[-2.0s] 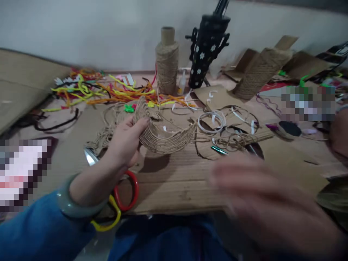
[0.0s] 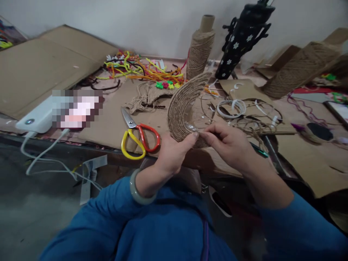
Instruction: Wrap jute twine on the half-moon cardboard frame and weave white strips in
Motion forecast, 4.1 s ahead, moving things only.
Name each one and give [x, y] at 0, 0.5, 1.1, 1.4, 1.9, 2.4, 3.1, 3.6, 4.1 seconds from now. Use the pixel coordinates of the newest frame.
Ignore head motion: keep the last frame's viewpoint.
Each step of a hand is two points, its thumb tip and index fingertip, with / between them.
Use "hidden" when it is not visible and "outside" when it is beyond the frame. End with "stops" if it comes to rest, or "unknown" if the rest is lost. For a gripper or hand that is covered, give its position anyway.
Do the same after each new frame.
jute-wrapped half-moon cardboard frame: [179, 116] [179, 114] [178, 116] [180, 118] [194, 149] [197, 150] [196, 149] stops
left hand: [199, 132]/[197, 131] [197, 130]/[196, 128] [196, 129]/[196, 126] [196, 130]/[196, 128] [196, 126]/[194, 127] [197, 129]/[196, 129] [195, 128]/[193, 129] stops
right hand: [201, 133]/[204, 141] [201, 130]/[204, 140] [202, 131]/[205, 141] [201, 132]/[202, 142] [217, 151]/[222, 161] [220, 131]/[213, 133] [211, 126]/[207, 130] [210, 131]/[203, 129] [208, 137]/[202, 137]

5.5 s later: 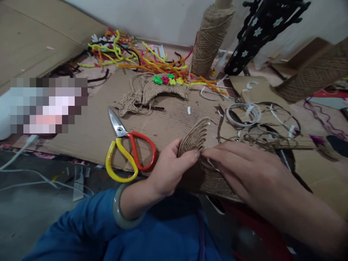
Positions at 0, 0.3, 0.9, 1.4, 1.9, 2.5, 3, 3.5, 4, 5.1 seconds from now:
jute-wrapped half-moon cardboard frame: [199, 170] [200, 171] [201, 171] [202, 172] [202, 173] [195, 166] [193, 165] [193, 165] [193, 162] [202, 174]
left hand: [205, 152]/[199, 146] [206, 158]/[200, 147] [204, 155]/[201, 149] [208, 159]/[203, 148] [203, 155]/[203, 149] [201, 149]/[198, 143] [199, 147]/[197, 142] [198, 148]/[196, 143] [201, 149]/[197, 141] [204, 160]/[201, 149]
right hand: [220, 161]/[204, 160] [216, 154]/[207, 152] [212, 152]/[211, 154] [209, 152]/[211, 152] [208, 148]/[207, 154] [214, 167]/[209, 164] [212, 167]/[208, 167] [208, 171]/[199, 159] [211, 166]/[197, 159] [207, 148]/[201, 151]

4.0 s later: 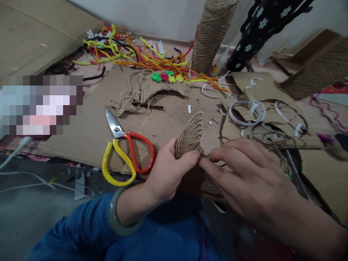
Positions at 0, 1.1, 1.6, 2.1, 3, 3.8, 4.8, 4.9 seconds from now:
jute-wrapped half-moon cardboard frame: [194, 165] [203, 178] [194, 168] [190, 163] [195, 156] [190, 148] stops
left hand: [203, 151]/[198, 142] [206, 162]/[203, 150] [199, 154]/[196, 142] [198, 151]/[191, 138] [210, 153]/[206, 143] [210, 156]/[215, 148] [207, 156]/[214, 144] [207, 156]/[214, 143]
right hand: [213, 170]/[198, 161] [209, 150]/[202, 152] [216, 175]/[208, 171] [216, 177]/[203, 170] [230, 164]/[219, 164] [231, 166]/[218, 167] [226, 166]/[213, 163] [231, 164]/[219, 154]

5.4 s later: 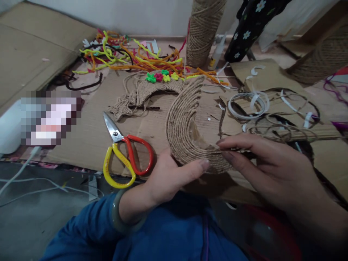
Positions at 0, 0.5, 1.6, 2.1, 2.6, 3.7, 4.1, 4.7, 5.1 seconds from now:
jute-wrapped half-moon cardboard frame: [182, 141] [175, 136] [171, 134] [168, 135] [170, 134] [170, 134] [169, 134] [171, 131] [176, 119]
left hand: [208, 160]/[213, 144] [204, 154]/[206, 136] [203, 154]/[202, 136] [202, 152]/[197, 127] [202, 154]/[200, 133] [201, 150]/[199, 137] [202, 150]/[198, 133] [202, 150]/[199, 136] [205, 155]/[204, 148]
right hand: [227, 153]/[216, 150] [224, 159]/[214, 157] [221, 158]/[208, 157] [224, 157]/[212, 155] [215, 154]/[211, 156] [216, 148]/[211, 156] [212, 149]/[211, 159] [210, 154]/[210, 161] [210, 149]/[208, 156]

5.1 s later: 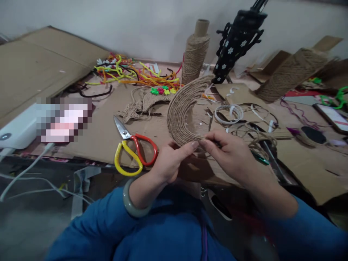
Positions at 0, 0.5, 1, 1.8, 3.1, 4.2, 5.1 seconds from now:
jute-wrapped half-moon cardboard frame: [178, 119] [169, 119] [176, 123] [202, 114] [182, 119] [183, 121] [186, 124]
left hand: [199, 141]/[198, 139] [191, 142]/[187, 140] [201, 149]/[197, 145] unknown
right hand: [202, 140]/[202, 147] [200, 146]/[193, 150] [204, 153]/[199, 157] [223, 129]/[231, 90] [199, 117]/[198, 115] [198, 118]/[193, 108] [199, 118]/[196, 109]

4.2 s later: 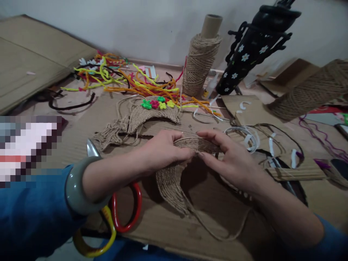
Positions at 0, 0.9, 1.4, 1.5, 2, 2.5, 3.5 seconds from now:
jute-wrapped half-moon cardboard frame: [181, 155] [187, 161] [190, 163] [190, 162] [193, 163] [192, 163] [186, 151]
left hand: [194, 155]/[194, 153] [200, 157]/[198, 152] [204, 158]/[199, 153] [205, 158]/[197, 154] [204, 159]/[198, 153] [205, 159]/[200, 152] [162, 198]/[168, 184]
right hand: [201, 152]/[195, 136] [203, 151]/[199, 139] [204, 153]/[199, 139] [204, 153]/[199, 140] [207, 153]/[202, 142] [209, 153]/[202, 140] [209, 145]/[201, 140]

